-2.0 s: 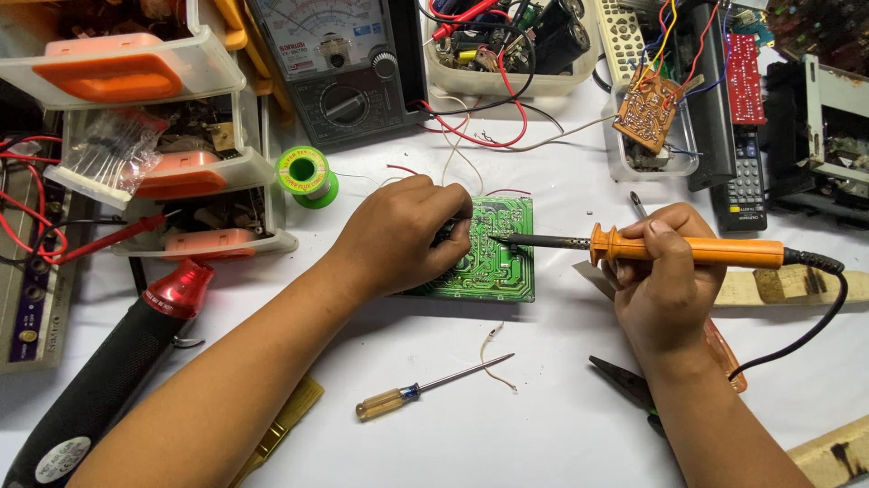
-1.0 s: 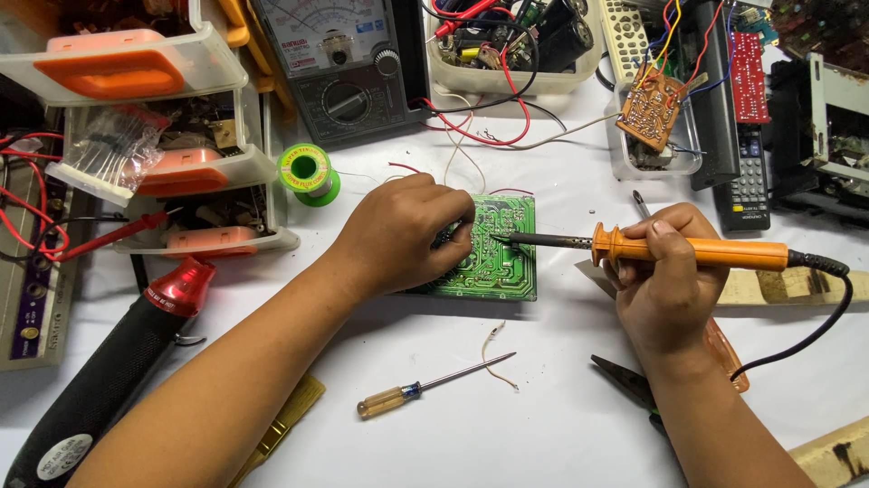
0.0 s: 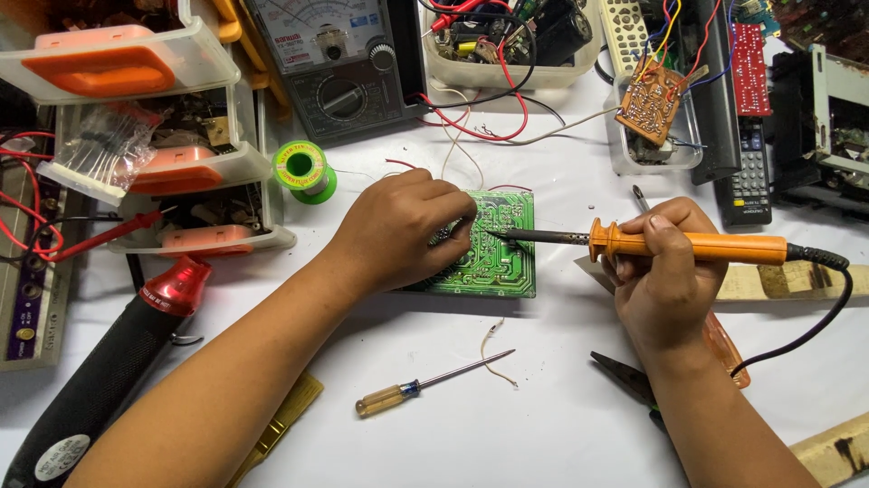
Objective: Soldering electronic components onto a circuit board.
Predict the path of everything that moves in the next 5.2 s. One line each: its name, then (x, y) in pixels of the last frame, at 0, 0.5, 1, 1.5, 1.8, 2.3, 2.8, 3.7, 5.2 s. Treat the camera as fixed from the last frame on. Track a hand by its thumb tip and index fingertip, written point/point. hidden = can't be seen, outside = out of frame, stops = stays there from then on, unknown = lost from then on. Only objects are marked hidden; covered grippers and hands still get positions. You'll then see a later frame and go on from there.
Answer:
orange soldering iron: (650, 244) (650, 244) (649, 244) (649, 243) (647, 244) (645, 244) (645, 245) (651, 244) (676, 236)
right hand: (655, 222)/(638, 239) (655, 221)/(639, 238) (654, 221)/(640, 238) (654, 224)/(638, 238) (651, 225)/(637, 241) (650, 224)/(637, 240) (650, 224)/(635, 241) (658, 222)/(640, 241) (685, 216)/(669, 233)

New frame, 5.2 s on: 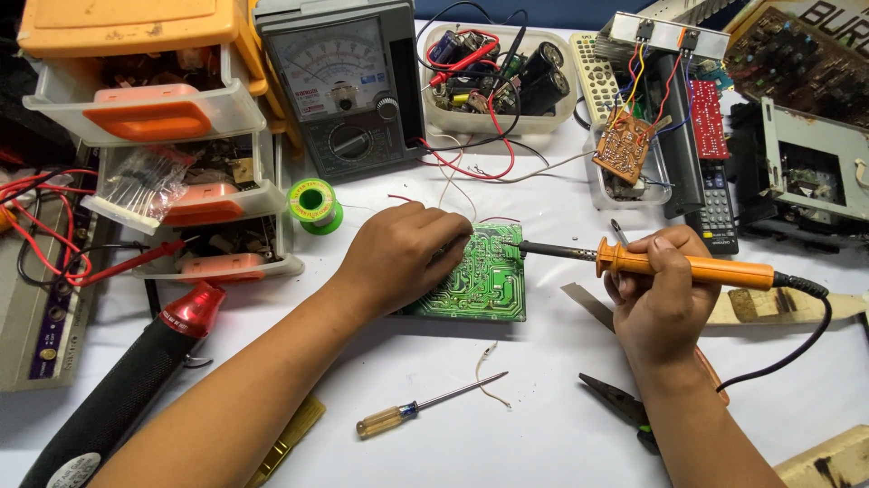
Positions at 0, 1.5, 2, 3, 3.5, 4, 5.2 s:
orange soldering iron: (649, 263) (639, 268) stops
right hand: (656, 246)/(643, 260) (642, 247)/(621, 261) (641, 249)/(627, 263) stops

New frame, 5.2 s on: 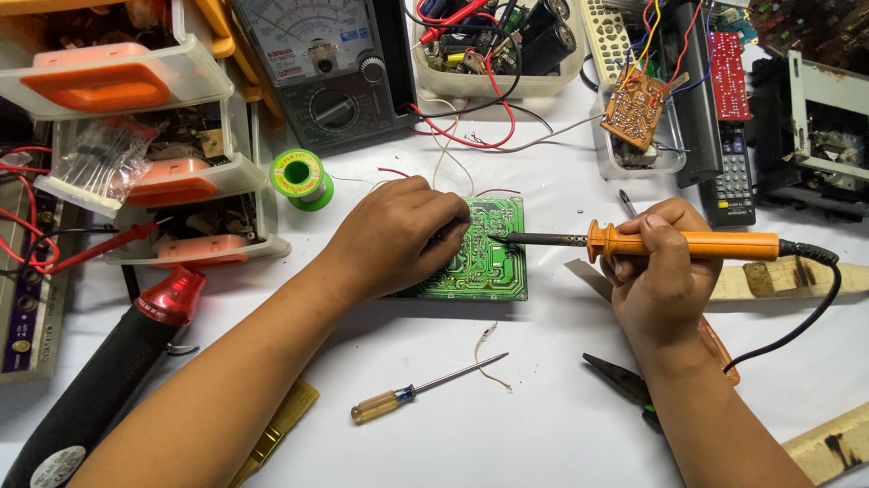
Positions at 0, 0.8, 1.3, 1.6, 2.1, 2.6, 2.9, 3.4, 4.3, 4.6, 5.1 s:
right hand: (650, 224)/(635, 242) (649, 223)/(637, 242) (652, 225)/(642, 245) (651, 226)/(638, 245) (651, 225)/(638, 244) (651, 226)/(639, 245) (651, 224)/(641, 244) (659, 225)/(648, 241) (657, 222)/(646, 240) (656, 222)/(645, 243) (669, 221)/(657, 232)

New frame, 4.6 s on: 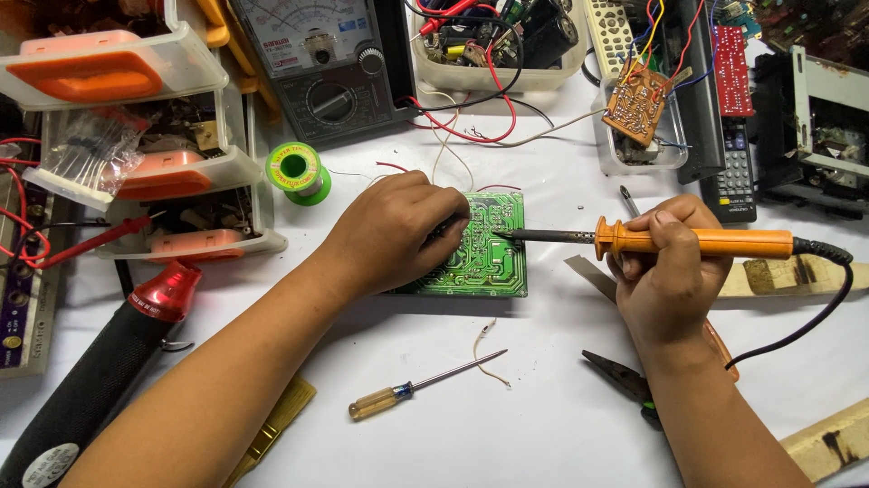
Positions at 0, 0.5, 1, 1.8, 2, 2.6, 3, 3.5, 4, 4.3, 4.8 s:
orange soldering iron: (653, 240) (663, 236) (664, 232) (665, 232) (664, 229) (652, 224) (646, 228) (644, 231) (624, 235) (617, 236) (612, 237)
thin solder wire: (471, 220) (470, 218) (452, 184) (452, 195) (454, 192) (453, 189) (447, 187) (444, 192) (447, 204) stops
left hand: (459, 223)/(454, 221) (458, 223)/(455, 219) (441, 191)/(441, 186) (443, 199)/(441, 191) (446, 198)/(449, 186) (443, 197)/(443, 192) (437, 193)/(438, 190) (437, 195)/(440, 191) (437, 205)/(437, 203) stops
right hand: (658, 218)/(647, 240) (671, 218)/(659, 228) (675, 212)/(655, 227) (676, 209)/(658, 224) (677, 203)/(649, 217) (664, 204)/(640, 216) (655, 209)/(633, 220) (661, 209)/(630, 214) (636, 216)/(609, 220) (628, 217)/(602, 224) (621, 215)/(597, 222)

